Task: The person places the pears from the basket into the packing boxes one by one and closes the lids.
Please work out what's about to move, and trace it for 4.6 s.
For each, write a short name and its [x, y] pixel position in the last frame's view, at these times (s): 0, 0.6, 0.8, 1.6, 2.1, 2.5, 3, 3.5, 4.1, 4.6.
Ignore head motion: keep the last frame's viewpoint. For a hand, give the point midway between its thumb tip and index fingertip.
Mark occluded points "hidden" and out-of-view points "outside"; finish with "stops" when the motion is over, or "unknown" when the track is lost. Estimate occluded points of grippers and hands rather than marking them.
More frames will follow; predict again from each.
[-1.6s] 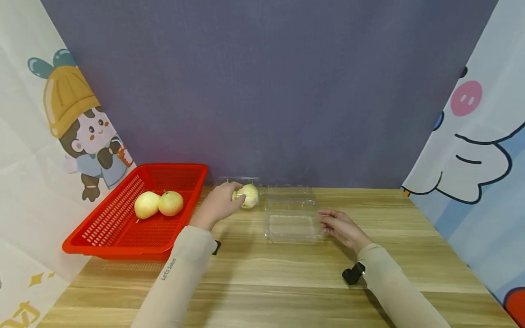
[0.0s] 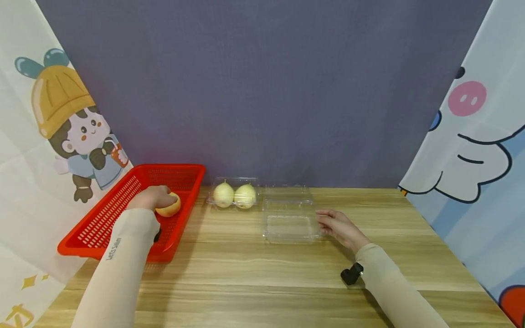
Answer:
left hand: [172, 197] [171, 200] [172, 199] [174, 206] [176, 208] [177, 211] [177, 212] [180, 213] [180, 210] [180, 207]

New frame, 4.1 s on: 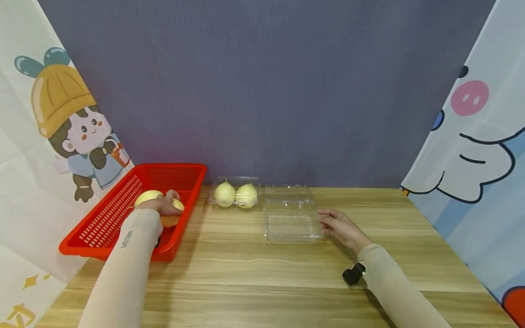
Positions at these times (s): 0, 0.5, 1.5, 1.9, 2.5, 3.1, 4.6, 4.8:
round yellow pear: [171, 212] [172, 210] [170, 212] [172, 206] [172, 193] [169, 186] [220, 191] [231, 193]
left hand: [182, 210] [182, 206] [181, 212] [181, 207] [180, 194] [178, 186] [229, 190] [241, 194]

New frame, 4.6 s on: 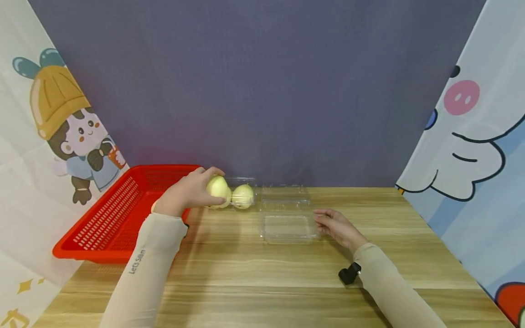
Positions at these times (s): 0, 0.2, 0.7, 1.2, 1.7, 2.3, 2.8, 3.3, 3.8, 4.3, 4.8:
round yellow pear: [216, 190] [227, 193] [261, 204] [279, 210] [291, 211] [300, 217] [302, 219] stops
left hand: [225, 190] [237, 193] [271, 204] [290, 208] [302, 209] [311, 214] [313, 218] [314, 217] [311, 215] [304, 213] [305, 216]

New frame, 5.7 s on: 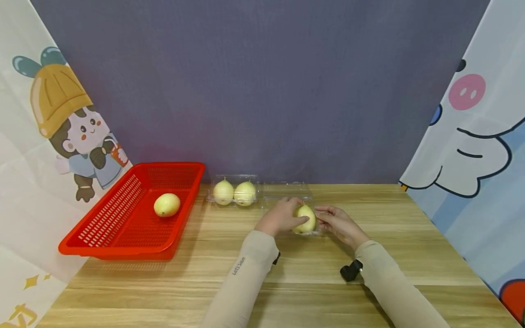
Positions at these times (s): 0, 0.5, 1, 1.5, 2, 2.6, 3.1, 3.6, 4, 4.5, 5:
left hand: [309, 212] [305, 209] [295, 203] [274, 192] [249, 181] [219, 174] [193, 175] [176, 186] [174, 194] [171, 196] [173, 199]

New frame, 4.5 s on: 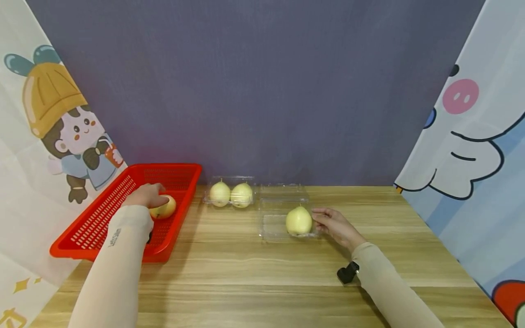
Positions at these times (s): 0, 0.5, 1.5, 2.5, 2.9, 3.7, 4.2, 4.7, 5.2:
yellow pear with long stem: [162, 207] [163, 206] [164, 212] [163, 206] [161, 203] [165, 192] [175, 191] [190, 191] [208, 194]
left hand: [166, 198] [169, 201] [172, 207] [172, 205] [171, 202] [173, 192] [182, 190] [198, 190] [215, 193]

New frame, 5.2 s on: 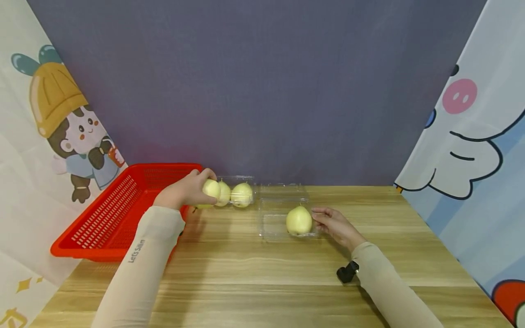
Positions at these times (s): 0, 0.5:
yellow pear with long stem: [208, 193] [222, 196]
left hand: [215, 192] [230, 196]

